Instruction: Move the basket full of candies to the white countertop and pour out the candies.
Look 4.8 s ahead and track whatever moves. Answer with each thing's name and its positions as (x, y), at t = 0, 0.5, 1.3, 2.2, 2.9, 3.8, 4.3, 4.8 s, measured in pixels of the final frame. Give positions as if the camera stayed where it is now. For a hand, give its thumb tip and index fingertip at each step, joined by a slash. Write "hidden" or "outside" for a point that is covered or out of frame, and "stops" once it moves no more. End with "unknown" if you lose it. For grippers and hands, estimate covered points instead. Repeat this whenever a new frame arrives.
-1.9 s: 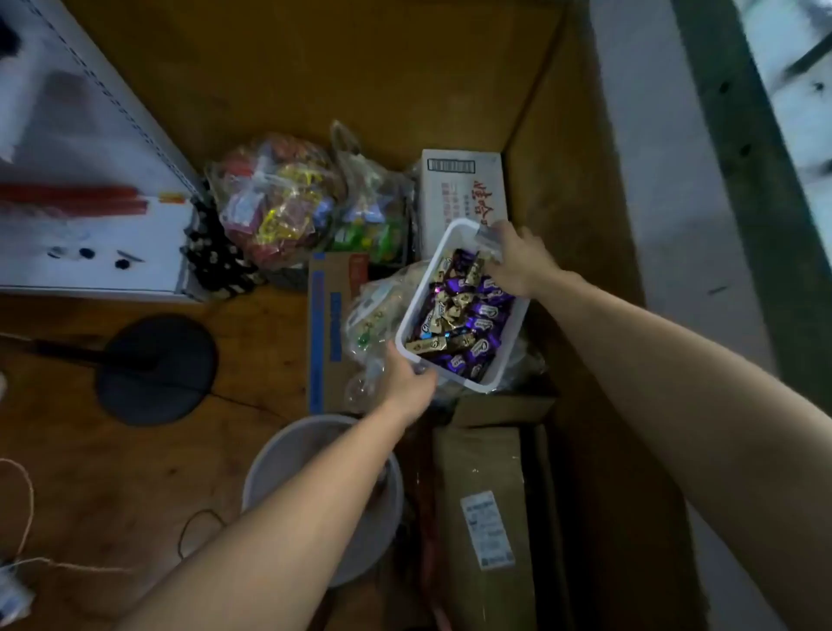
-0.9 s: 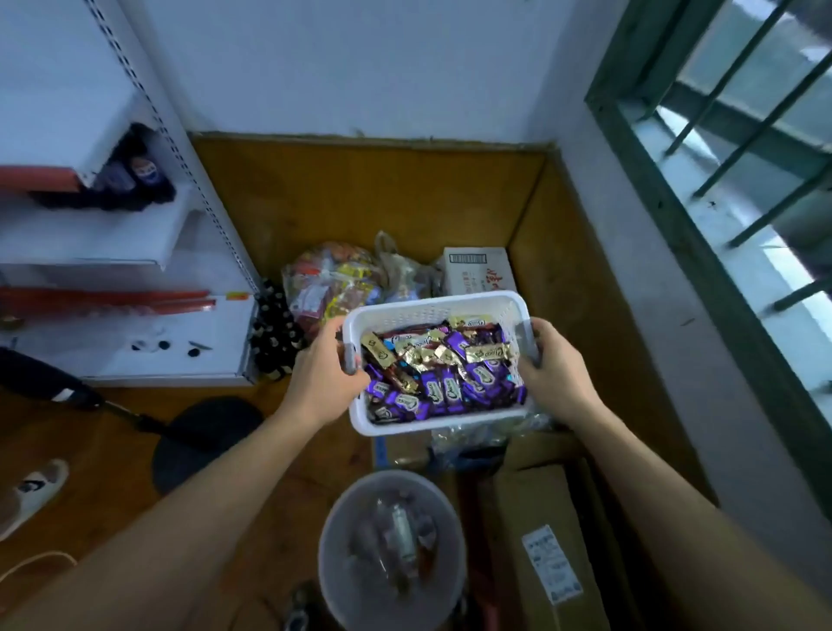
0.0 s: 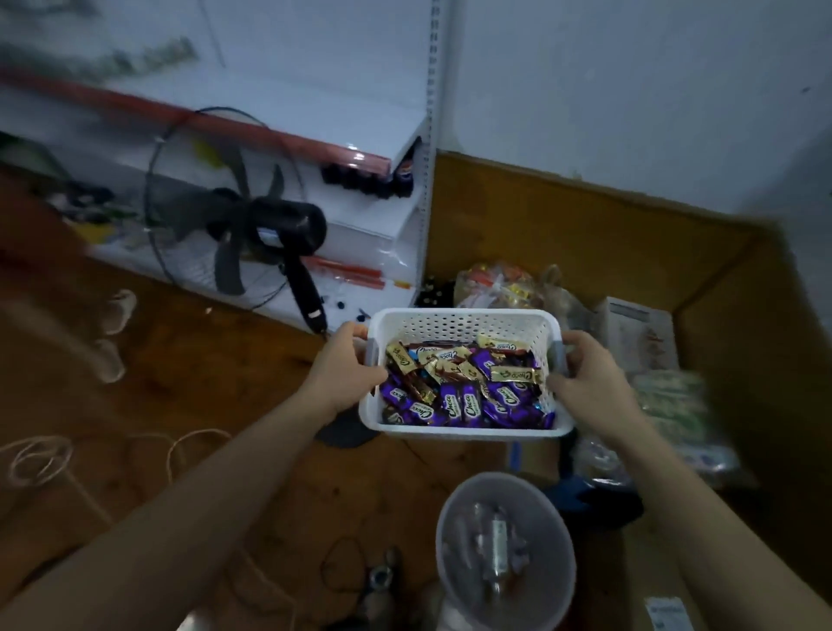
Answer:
white perforated plastic basket: (465, 373) (229, 419) outside outside outside outside outside hidden
heap of assorted wrapped candies: (464, 386) (234, 428) outside outside outside outside outside hidden
left hand: (384, 372)/(376, 342) (142, 457)/(117, 429) outside outside outside outside outside unknown
right hand: (550, 375)/(551, 342) (302, 381)/(304, 353) (65, 303)/(56, 283) outside outside outside outside unknown

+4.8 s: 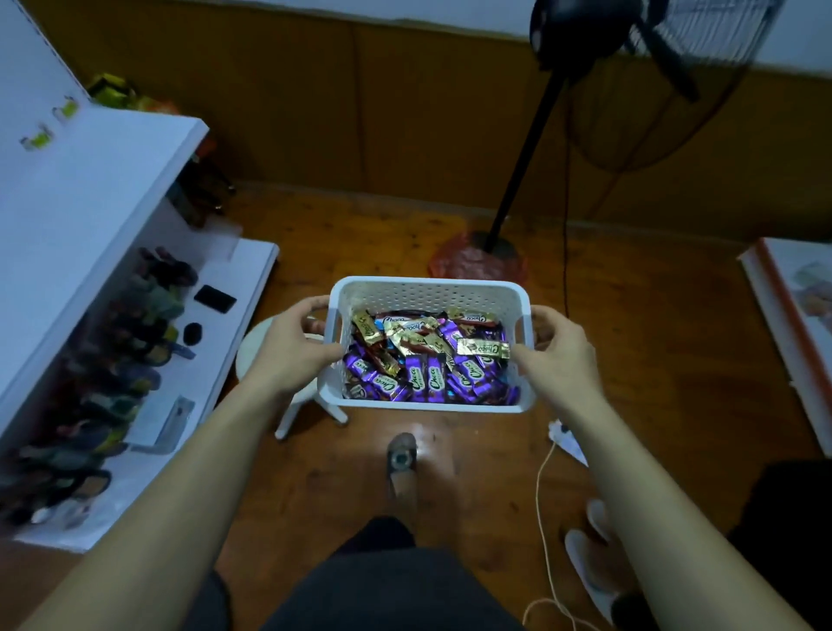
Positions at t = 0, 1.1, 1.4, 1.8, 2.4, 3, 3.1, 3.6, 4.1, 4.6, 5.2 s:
white perforated plastic basket: (428, 343) (294, 35) (210, 29) (83, 34) outside outside outside (7, 264) outside outside outside
heap of assorted wrapped candies: (428, 358) (310, 142) (240, 147) (137, 163) (47, 264) (27, 322) (27, 324) outside outside outside outside
left hand: (343, 351)/(343, 300) (248, 56)/(228, 35) (168, 55)/(143, 29) (52, 65)/(7, 43) outside outside outside outside outside outside outside
right hand: (510, 343)/(513, 314) (335, 11)/outside (246, 3)/outside (109, 4)/outside outside outside outside (34, 217)/(13, 216) (9, 202)/outside (3, 198)/outside outside

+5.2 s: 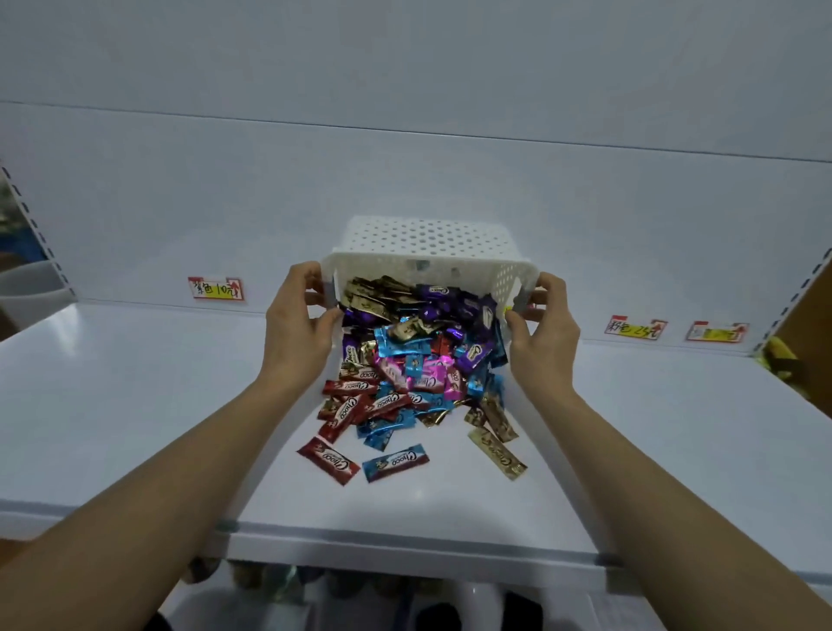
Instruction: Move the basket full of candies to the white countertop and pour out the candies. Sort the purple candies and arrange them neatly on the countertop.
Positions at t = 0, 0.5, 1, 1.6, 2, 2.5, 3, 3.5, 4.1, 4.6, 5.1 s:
white perforated plastic basket: (429, 277) (425, 248) (419, 241) (406, 247) (285, 301) (173, 351) (90, 339) (68, 332) (51, 329) stops
heap of assorted wrapped candies: (416, 364) (419, 363) (403, 418) stops
left hand: (337, 308)/(327, 274) (325, 295)/(314, 263) (311, 286)/(298, 250) (294, 296)/(274, 262) (135, 324)/(126, 281) outside outside outside (232, 348)/(251, 321) (308, 366)/(331, 352) (308, 365)/(313, 354)
right hand: (509, 310)/(525, 281) (516, 288)/(529, 256) (512, 274)/(524, 242) (495, 283)/(503, 247) (351, 276)/(355, 247) (208, 300)/(214, 285) (129, 294)/(121, 276) (117, 288)/(114, 259) (321, 347)/(329, 314) (348, 344)/(344, 341) (347, 353)/(353, 348)

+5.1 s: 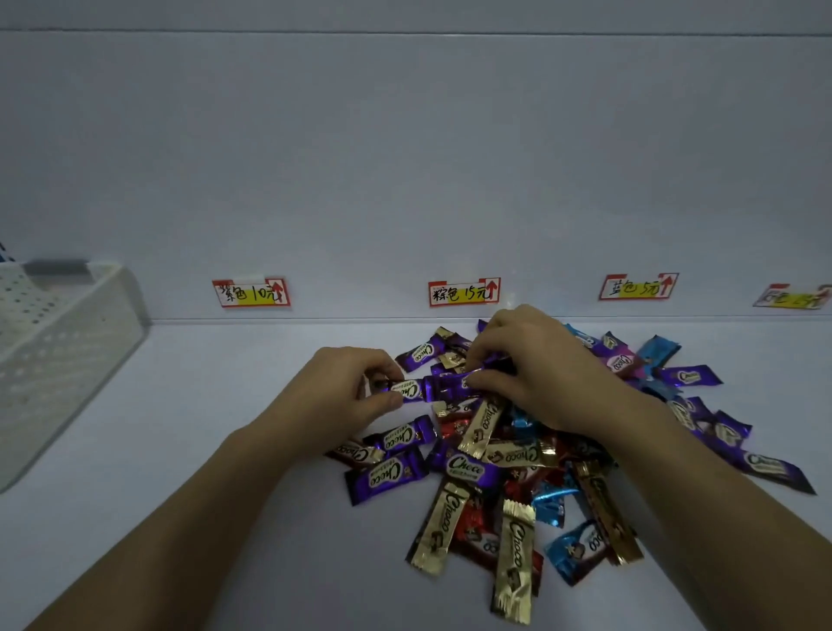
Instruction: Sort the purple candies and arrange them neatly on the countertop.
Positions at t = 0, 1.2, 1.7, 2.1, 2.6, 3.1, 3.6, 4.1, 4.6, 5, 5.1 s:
purple Choco candy: (408, 389) (244, 351) stops
purple Choco candy: (456, 385) (376, 341) (283, 340) (288, 341) stops
purple Choco candy: (402, 436) (402, 436) (402, 436) (402, 436) (411, 434) (400, 442) (379, 422) (211, 358) (211, 361) (211, 376) (211, 381)
purple Choco candy: (421, 353) (421, 353) (421, 353) (421, 353) (420, 356) (419, 336) (428, 334) (295, 337) (270, 341) stops
left hand: (405, 393)/(406, 375) (227, 351)/(224, 354) (232, 364)/(224, 347) (313, 383)/(319, 380) (405, 434)/(412, 418) (396, 447)/(399, 424) (379, 413)/(372, 406) (199, 356)/(202, 357) (215, 346)/(214, 350) (322, 391)/(325, 381) (359, 430)/(357, 426)
right hand: (463, 374)/(465, 365) (377, 331)/(366, 316) (293, 345)/(287, 329) (420, 322)/(405, 320) (432, 361)/(414, 342) (417, 334)/(412, 327) (432, 322)/(424, 336) (302, 335)/(306, 330) (306, 320)/(311, 322) (445, 362)/(425, 350) (460, 360)/(440, 354)

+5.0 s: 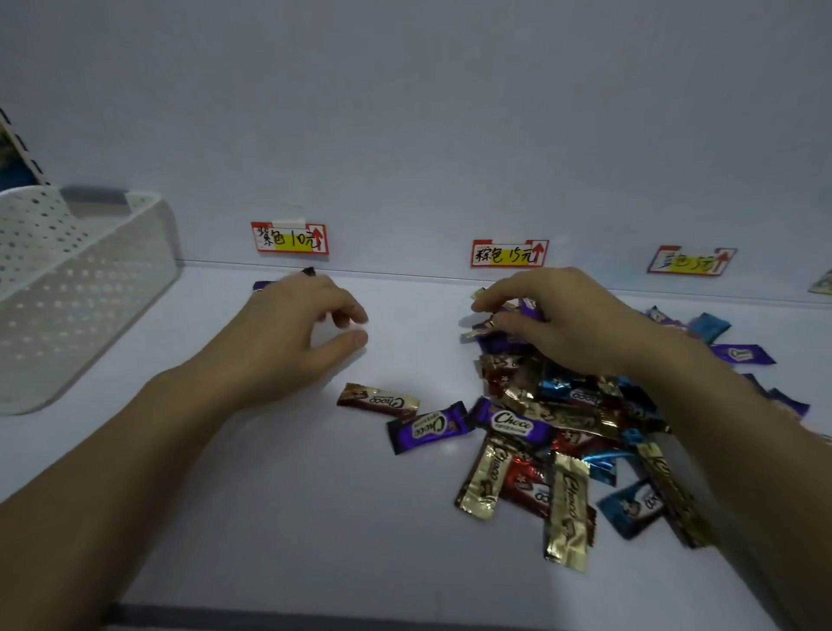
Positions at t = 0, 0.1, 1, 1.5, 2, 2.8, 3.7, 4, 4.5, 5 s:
purple Choco candy: (429, 427) (429, 427) (424, 371) (291, 287) (259, 293) stops
purple Choco candy: (504, 345) (504, 345) (514, 338) (412, 293) (333, 293) hidden hidden hidden hidden hidden
purple Choco candy: (511, 423) (511, 423) (511, 423) (511, 423) (511, 423) (511, 423) (477, 359) (381, 311) (256, 275) hidden
purple Choco candy: hidden hidden hidden hidden hidden hidden (533, 320) (474, 300) (302, 269) (300, 284)
left hand: (367, 335)/(369, 326) (408, 372)/(403, 372) (416, 381)/(429, 354) (274, 287)/(280, 278) (244, 293)/(244, 296) (462, 367)/(470, 363) (486, 373)/(471, 345) (374, 314)/(368, 308) (236, 270)/(239, 270) (267, 261)/(282, 251)
right hand: (494, 316)/(472, 304) (509, 316)/(486, 310) (516, 344)/(521, 330) (432, 295)/(424, 295) (318, 284)/(328, 286) (533, 308)/(518, 307) (552, 319)/(538, 307) (490, 300)/(489, 299) (330, 272)/(329, 277) (372, 267)/(368, 256)

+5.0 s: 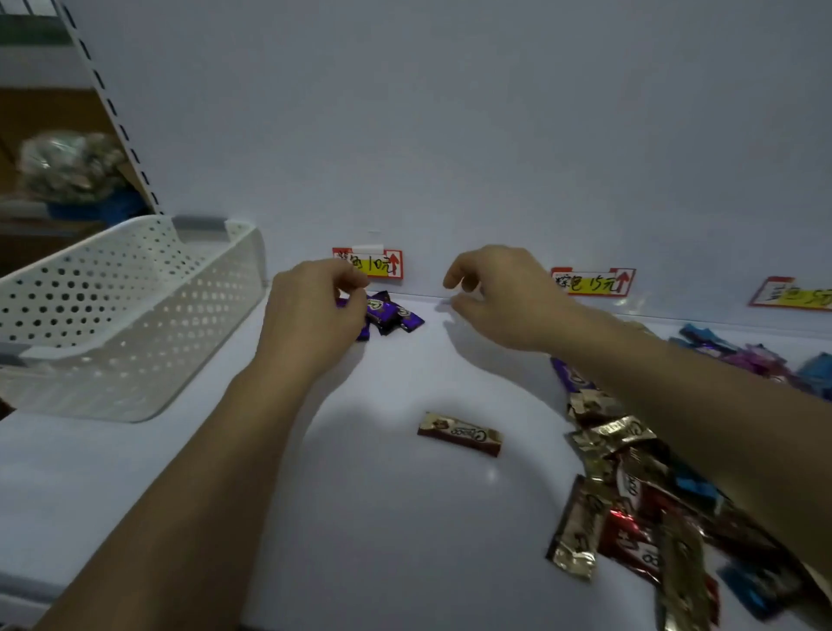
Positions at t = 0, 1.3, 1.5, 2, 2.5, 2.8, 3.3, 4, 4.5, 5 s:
purple Choco candy: (569, 376) (532, 385) (528, 389) (510, 365) (375, 302) (329, 302) hidden hidden hidden hidden
purple Choco candy: hidden (603, 359) (603, 356) (606, 358) (502, 329) (386, 307) (381, 313) (381, 313) (381, 313) hidden
purple Choco candy: hidden hidden hidden hidden hidden hidden hidden (616, 369) (622, 365) (489, 340)
purple Choco candy: hidden hidden hidden hidden hidden hidden hidden (617, 338) (635, 333) (586, 317)
left hand: (353, 287)/(366, 277) (552, 398)/(546, 376) (546, 402)/(541, 380) (509, 367)/(520, 352) (366, 299)/(366, 292) (316, 299)/(313, 300) (334, 296)/(340, 298) (623, 348)/(613, 342) (618, 378)/(613, 355) (477, 337)/(476, 339)
right hand: (451, 294)/(446, 283) (627, 370)/(616, 352) (616, 371)/(601, 340) (615, 361)/(622, 349) (513, 327)/(516, 321) (404, 306)/(407, 304) (430, 280)/(445, 288) (643, 345)/(593, 313) (633, 332)/(623, 320) (590, 316)/(600, 315)

